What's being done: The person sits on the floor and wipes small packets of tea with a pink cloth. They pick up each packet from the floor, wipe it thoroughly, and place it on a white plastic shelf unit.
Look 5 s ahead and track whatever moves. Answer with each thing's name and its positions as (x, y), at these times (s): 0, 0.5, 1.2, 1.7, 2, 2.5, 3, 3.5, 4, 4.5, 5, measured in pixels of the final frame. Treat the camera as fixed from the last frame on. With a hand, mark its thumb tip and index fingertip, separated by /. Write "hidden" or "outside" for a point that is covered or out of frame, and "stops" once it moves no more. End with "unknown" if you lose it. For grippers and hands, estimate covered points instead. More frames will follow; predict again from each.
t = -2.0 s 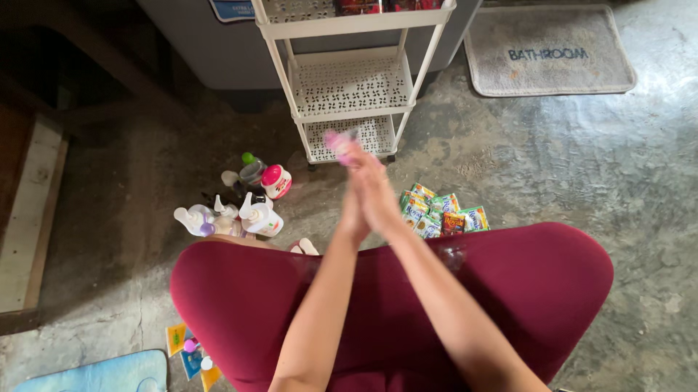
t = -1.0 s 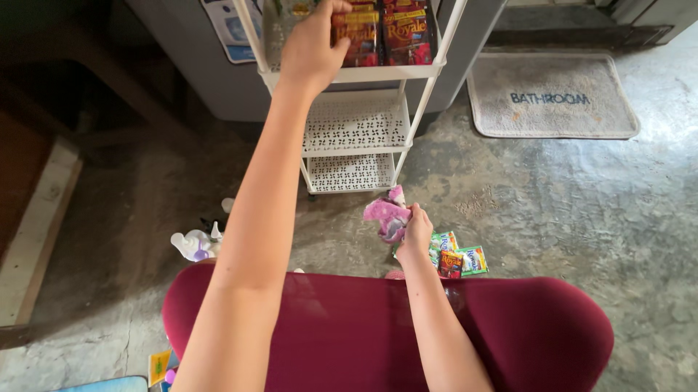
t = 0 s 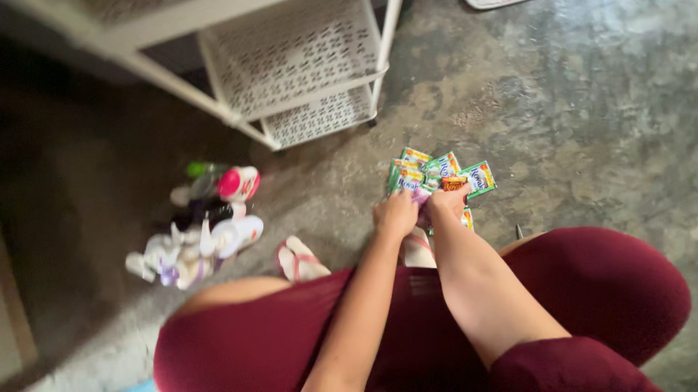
pink star-patterned cloth: (422, 199) (400, 203) (367, 287) (327, 228) (348, 196) (363, 197) (333, 237) (381, 215) (377, 176) (416, 183) (417, 181)
dark red Royale packet: (454, 185) (421, 174) (324, 283) (337, 284) (345, 286) (367, 265) (348, 257) (326, 249) (376, 257) outside outside
left hand: (414, 201)/(406, 198) (384, 175)/(378, 171) (311, 197)/(337, 178) (314, 216)/(342, 179) (334, 209)/(370, 187) (362, 200)/(392, 190) (317, 191)/(342, 168) (322, 196)/(318, 159) (358, 209)/(391, 188) outside outside
right hand: (439, 191)/(466, 186) (411, 177)/(430, 184) (344, 261)/(346, 228) (343, 238)/(333, 192) (365, 214)/(363, 168) (376, 197)/(374, 178) (342, 260)/(351, 218) (363, 214)/(380, 205) (390, 188)/(397, 152) (450, 176)/(433, 162) (450, 175)/(432, 162)

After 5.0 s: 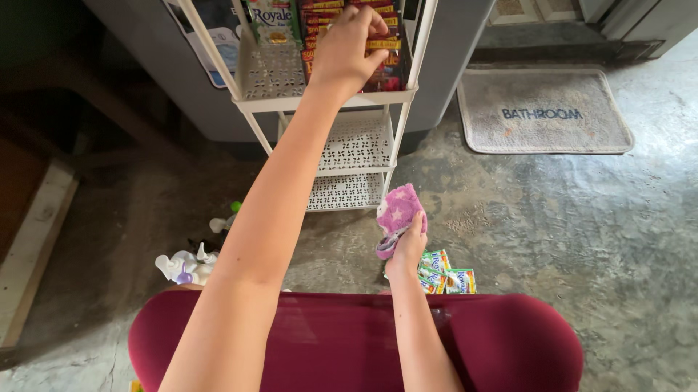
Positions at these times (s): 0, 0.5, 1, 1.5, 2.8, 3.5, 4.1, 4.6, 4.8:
pink star-patterned cloth: (398, 216) (395, 213) (389, 213) (389, 213) (418, 117) (417, 88) (405, 136) (408, 232) (407, 272)
dark red Royale packet: (334, 52) (317, 69) (341, 34) (362, 60) (375, 61) stops
left hand: (383, 52)/(377, 31) (307, 66)/(302, 51) (323, 26)/(322, 6) (363, 59)/(352, 45) (384, 66)/(371, 87) (380, 69)/(373, 80) (314, 92)/(299, 68) (387, 231)/(386, 234) (355, 281)/(351, 281)
right hand: (421, 212)/(411, 205) (418, 210)/(407, 205) (413, 208)/(401, 203) (412, 208)/(402, 201) (431, 102)/(434, 62) (419, 79)/(405, 50) (412, 133)/(414, 113) (404, 218)/(396, 220) (403, 252)/(412, 246)

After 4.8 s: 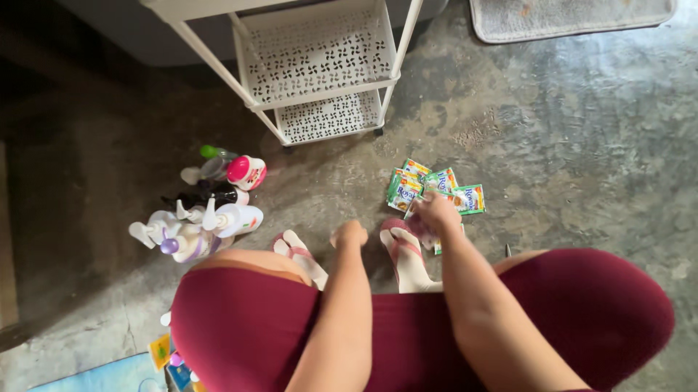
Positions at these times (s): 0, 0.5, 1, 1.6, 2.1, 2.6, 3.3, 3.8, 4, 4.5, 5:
pink star-patterned cloth: (420, 222) (410, 208) (405, 208) (411, 201) (327, 242) (398, 208) (320, 221) (340, 182) (358, 184) (327, 214) (374, 211)
green and white Royale packet: (404, 193) (401, 202) (391, 208) (368, 218) (367, 215) (355, 201) (354, 193) (334, 207) (348, 213) (327, 213) (326, 187)
left hand: (363, 231)/(358, 231) (380, 193)/(376, 197) (356, 175)/(357, 177) (339, 199)/(382, 170) (300, 217)/(359, 178) (351, 192)/(359, 180) (318, 204)/(350, 175) (321, 197)/(351, 181) (325, 204)/(357, 182) (313, 208)/(331, 174) (317, 184)/(316, 184)
right hand: (415, 201)/(424, 193) (412, 196)/(417, 192) (399, 206)/(398, 198) (406, 177)/(415, 161) (330, 258)/(321, 219) (421, 176)/(380, 175) (323, 231)/(314, 198) (334, 199)/(334, 162) (345, 197)/(346, 160) (346, 236)/(344, 209) (369, 188)/(377, 182)

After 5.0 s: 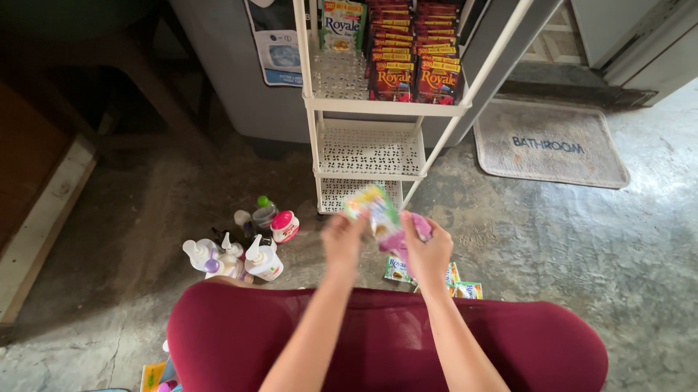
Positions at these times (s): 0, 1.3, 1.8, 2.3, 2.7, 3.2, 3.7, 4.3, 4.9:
pink star-patterned cloth: (406, 235) (386, 221) (396, 252) (419, 286) (419, 261) (436, 201) (386, 204) (427, 210) (344, 245)
green and white Royale packet: (372, 211) (353, 16) hidden hidden hidden hidden hidden hidden hidden
green and white Royale packet: hidden hidden hidden (423, 257) (413, 248) (393, 232) (379, 248) (401, 216) (339, 219)
left hand: (365, 209)/(363, 210) (340, 19)/outside (365, 240)/(379, 246) (392, 249)/(397, 254) (387, 218)/(384, 227) (366, 199)/(407, 195) (365, 211)/(405, 213) (361, 207)/(360, 190) (328, 201)/(361, 181)
right hand: (406, 214)/(410, 215) (390, 217)/(393, 226) (401, 235)/(404, 243) (431, 277)/(431, 273) (417, 254)/(414, 247) (425, 214)/(434, 186) (387, 218)/(380, 194) (406, 221)/(402, 216) (355, 267)/(359, 226)

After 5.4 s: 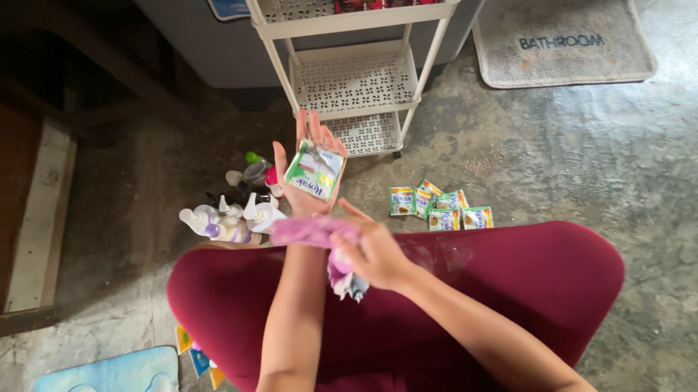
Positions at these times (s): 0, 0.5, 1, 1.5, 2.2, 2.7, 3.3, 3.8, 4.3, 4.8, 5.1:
pink star-patterned cloth: (325, 240) (342, 176) (392, 162) (378, 149) (367, 154) (366, 152) (389, 190) (397, 200) (402, 189) (418, 105) (336, 150)
green and white Royale packet: (314, 171) (337, 164) (358, 158) (182, 6) outside outside hidden hidden hidden hidden hidden
green and white Royale packet: (402, 201) (402, 201) (402, 201) (402, 201) (402, 201) (402, 201) (402, 201) (402, 201) (387, 190) (363, 171) (358, 194)
left hand: (275, 140)/(304, 107) (314, 161)/(325, 134) (342, 157)/(339, 143) (188, 28)/(176, 9) outside outside (388, 210)/(399, 212) (367, 189)/(372, 190) (363, 146)/(363, 154) (327, 138)/(365, 120) (331, 158)/(362, 137)
right hand: (341, 229)/(330, 224) (355, 187)/(356, 170) (371, 159)/(377, 137) (379, 143)/(381, 137) (366, 152)/(372, 149) (365, 153)/(372, 151) (391, 186)/(402, 181) (398, 191)/(404, 174) (399, 182)/(396, 174) (436, 106)/(425, 101) (337, 172)/(329, 137)

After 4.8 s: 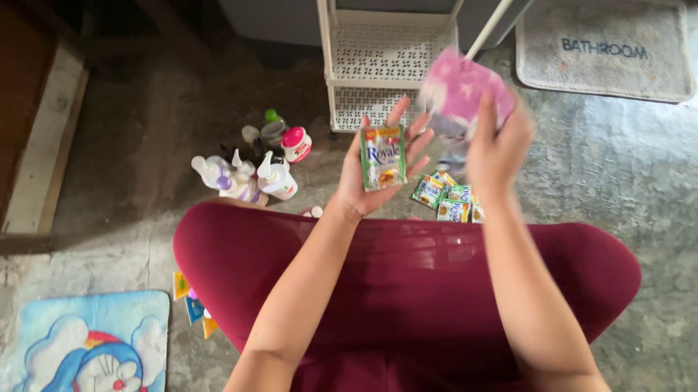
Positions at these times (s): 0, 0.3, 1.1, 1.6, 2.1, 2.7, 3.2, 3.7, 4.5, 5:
pink star-patterned cloth: (462, 96) (372, 131) (367, 151) (359, 156) (356, 171) (413, 124) (492, 125) (401, 131) (386, 135) (403, 153)
green and white Royale packet: (383, 157) (371, 178) (352, 168) (338, 161) (369, 176) (399, 191) (390, 149) (390, 175) hidden hidden
left hand: (363, 118)/(403, 104) (362, 139)/(395, 122) (369, 140)/(396, 122) (327, 130)/(357, 108) (353, 147)/(383, 124) (395, 162)/(426, 162) (384, 135)/(390, 117) (379, 137)/(412, 134) (374, 142)/(403, 136) (369, 150)/(397, 141)
right hand: (482, 100)/(469, 93) (371, 154)/(366, 117) (366, 177)/(364, 137) (359, 187)/(363, 150) (362, 190)/(360, 149) (442, 118)/(430, 110) (534, 135)/(509, 108) (399, 143)/(407, 107) (387, 159)/(380, 131) (372, 180)/(361, 149)

